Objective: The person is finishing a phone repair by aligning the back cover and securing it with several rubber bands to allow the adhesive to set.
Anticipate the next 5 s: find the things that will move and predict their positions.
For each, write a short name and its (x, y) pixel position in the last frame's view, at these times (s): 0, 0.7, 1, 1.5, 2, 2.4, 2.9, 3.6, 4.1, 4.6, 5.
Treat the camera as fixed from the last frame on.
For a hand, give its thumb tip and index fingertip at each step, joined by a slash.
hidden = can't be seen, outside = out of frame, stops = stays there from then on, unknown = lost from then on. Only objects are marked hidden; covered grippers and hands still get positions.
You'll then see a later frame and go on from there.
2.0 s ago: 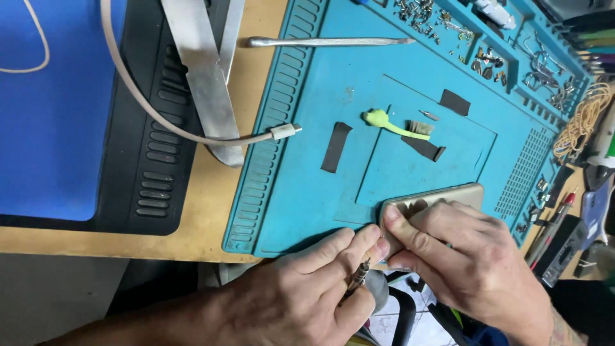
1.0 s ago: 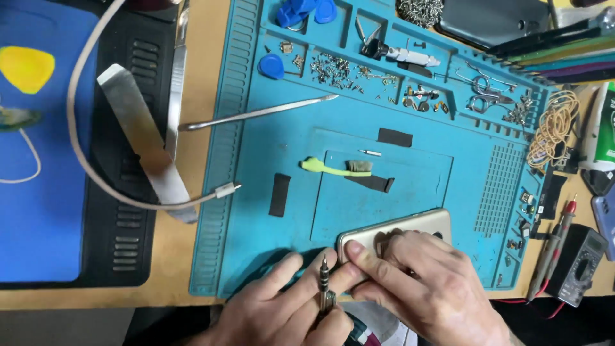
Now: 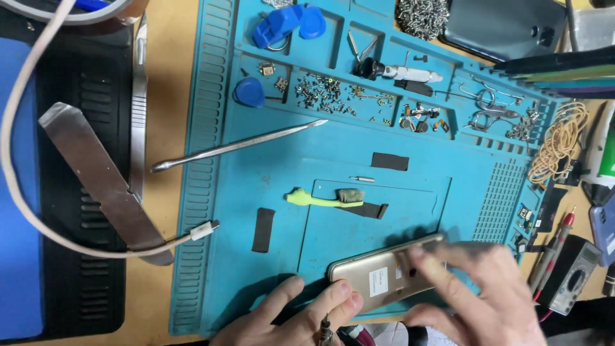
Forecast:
gold smartphone: (388, 275) (389, 271) (389, 274) (385, 283) (370, 280) (379, 272) (407, 282) (410, 280) (407, 281) stops
black and yellow precision screwdriver: (326, 336) (321, 333) (318, 333) (301, 332) (268, 321) (300, 325) (386, 313) (419, 285) (412, 296) (397, 299) (394, 289)
left hand: outside/(346, 329) outside/(351, 321) (348, 334)/(362, 311) outside/(358, 313) outside/(342, 322) (343, 333)/(328, 313) (405, 305)/(425, 276) (467, 314)/(412, 274) (417, 291)/(417, 270) (406, 284)/(393, 288) (406, 293)/(389, 288)
right hand: (408, 319)/(419, 250) (365, 310)/(356, 256) (376, 307)/(367, 256) (422, 301)/(426, 240) (460, 294)/(487, 227) (494, 333)/(467, 297) (421, 306)/(419, 277) (413, 295)/(406, 277) (416, 300)/(406, 278) (433, 316)/(416, 282) (430, 306)/(413, 287)

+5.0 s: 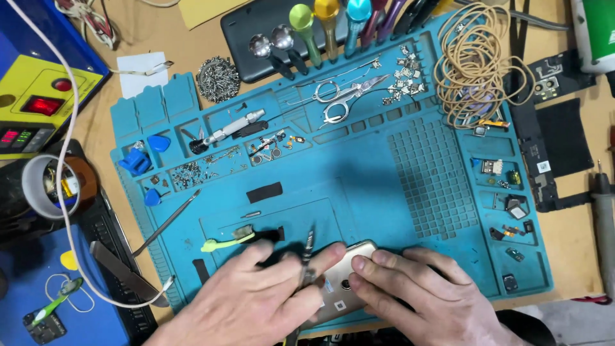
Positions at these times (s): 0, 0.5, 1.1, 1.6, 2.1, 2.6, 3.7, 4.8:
gold smartphone: (332, 286) (327, 290) (324, 289) (325, 280) (334, 277) (334, 279) (329, 283) (310, 289)
black and yellow precision screwdriver: (301, 293) (246, 340) (263, 322) (296, 306) (316, 298) (319, 295) (319, 303) (264, 339)
left hand: (305, 296)/(309, 292) (248, 327)/(248, 335) (288, 312)/(279, 319) (305, 297)/(302, 325) (317, 299)/(324, 315) (320, 290)/(323, 310) (330, 291)/(317, 314) (266, 321)/(290, 324)
right hand: (379, 303)/(354, 286) (369, 309)/(356, 282) (370, 293)/(351, 273) (364, 277)/(346, 259) (354, 282)/(327, 264) (363, 286)/(355, 287) (356, 307)/(361, 291) (365, 273)/(368, 295)

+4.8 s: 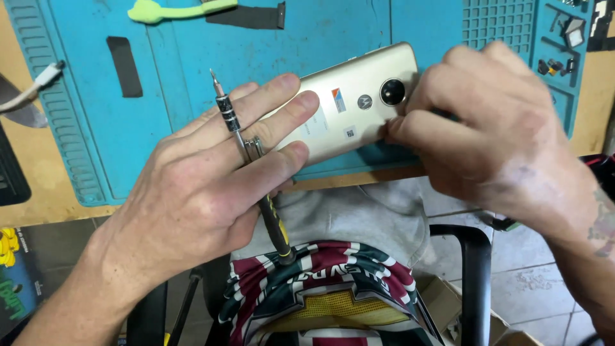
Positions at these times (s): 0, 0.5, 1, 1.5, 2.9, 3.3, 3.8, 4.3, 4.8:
gold smartphone: (332, 111) (335, 106) (338, 105) (333, 109) (318, 108) (340, 106) (336, 101) (338, 95) (333, 100)
black and yellow precision screwdriver: (254, 175) (261, 168) (262, 170) (259, 166) (283, 156) (293, 157) (307, 150) (317, 156) (266, 160)
left hand: (259, 150)/(296, 156) (276, 149)/(300, 156) (269, 147)/(295, 167) (256, 147)/(302, 153) (284, 145)/(321, 153) (290, 150)/(314, 166) (281, 158)/(329, 159) (302, 138)/(335, 156) (254, 151)/(286, 125)
right hand: (409, 95)/(403, 130) (389, 96)/(394, 138) (394, 112)/(395, 124) (372, 130)/(405, 123) (326, 132)/(350, 120) (372, 114)/(389, 106) (384, 103)/(382, 117) (353, 122)/(378, 110) (355, 125)/(380, 108)

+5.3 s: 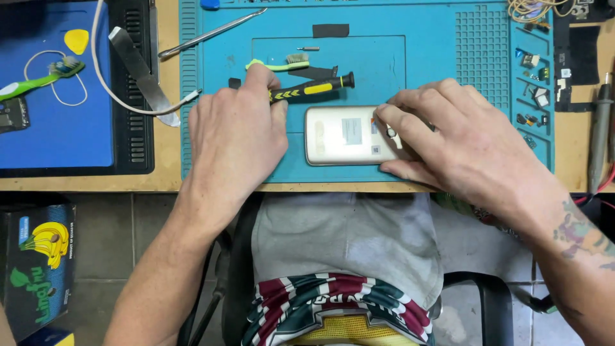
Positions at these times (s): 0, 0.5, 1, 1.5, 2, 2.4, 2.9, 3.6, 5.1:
gold smartphone: (365, 135) (365, 112) (369, 107) (374, 105) (377, 106) (379, 107) (387, 105) (382, 104) (416, 168)
left hand: (280, 107)/(267, 86) (319, 142)/(306, 115) (368, 115)/(367, 101) (377, 116)/(373, 107) (378, 114)/(371, 108) (376, 112)/(372, 109) (365, 111)/(375, 112) (379, 122)/(387, 122) (367, 219)/(388, 193)
right hand: (381, 162)/(383, 109) (396, 132)/(394, 105) (391, 132)/(384, 104) (384, 124)/(381, 106) (384, 124)/(382, 108) (384, 127)/(391, 110) (400, 128)/(406, 117) (406, 132)/(402, 128) (428, 194)/(482, 102)

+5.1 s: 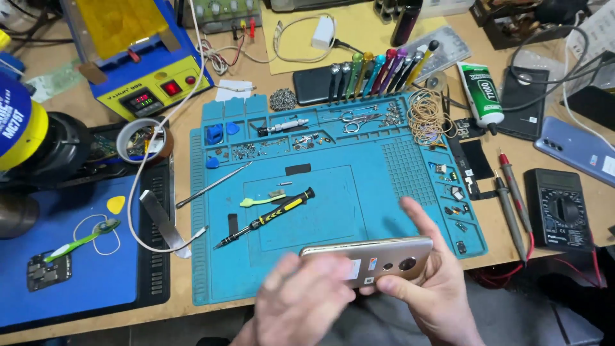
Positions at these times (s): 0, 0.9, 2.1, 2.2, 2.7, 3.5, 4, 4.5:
gold smartphone: (367, 263) (395, 282) (410, 286) (413, 284) (428, 287) (427, 291) (406, 265) (373, 247)
left hand: (332, 315)/(347, 289) (334, 285)/(342, 276) (344, 286)/(362, 272) (345, 288)/(367, 273) (400, 310)/(394, 284) (429, 315)/(397, 293) (426, 282)/(377, 279) (341, 266)/(363, 247)
right hand: (383, 282)/(408, 202) (393, 297)/(424, 250) (421, 272)/(438, 258) (436, 277)/(440, 260) (461, 282)/(452, 263) (460, 284)/(443, 266) (398, 260)/(423, 241) (376, 259)/(399, 212)

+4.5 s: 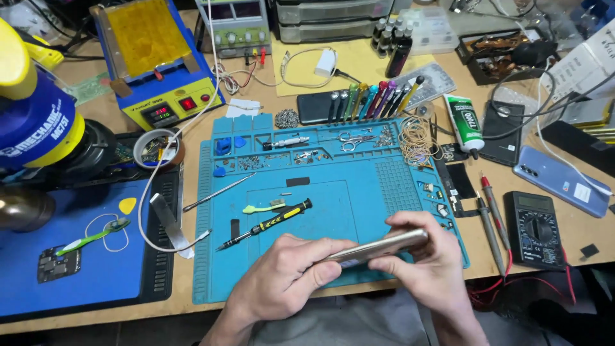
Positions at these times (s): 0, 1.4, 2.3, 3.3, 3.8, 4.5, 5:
gold smartphone: (367, 253) (351, 262) (324, 225) (359, 255) (341, 251) (344, 280) (352, 298)
tan rubber band: hidden hidden (406, 225) (390, 236) (392, 225) (383, 274) (386, 270)
left hand: (338, 266)/(358, 250) (352, 264)/(367, 250) (330, 229)/(317, 201) (359, 259)/(361, 248) (330, 235)/(348, 229) (340, 271)/(358, 271) (350, 293)/(350, 286)
right hand: (370, 266)/(392, 223) (425, 163)/(427, 153) (410, 220)/(406, 209) (394, 257)/(389, 246) (397, 244)/(384, 233) (414, 276)/(403, 257) (382, 335)/(402, 198)

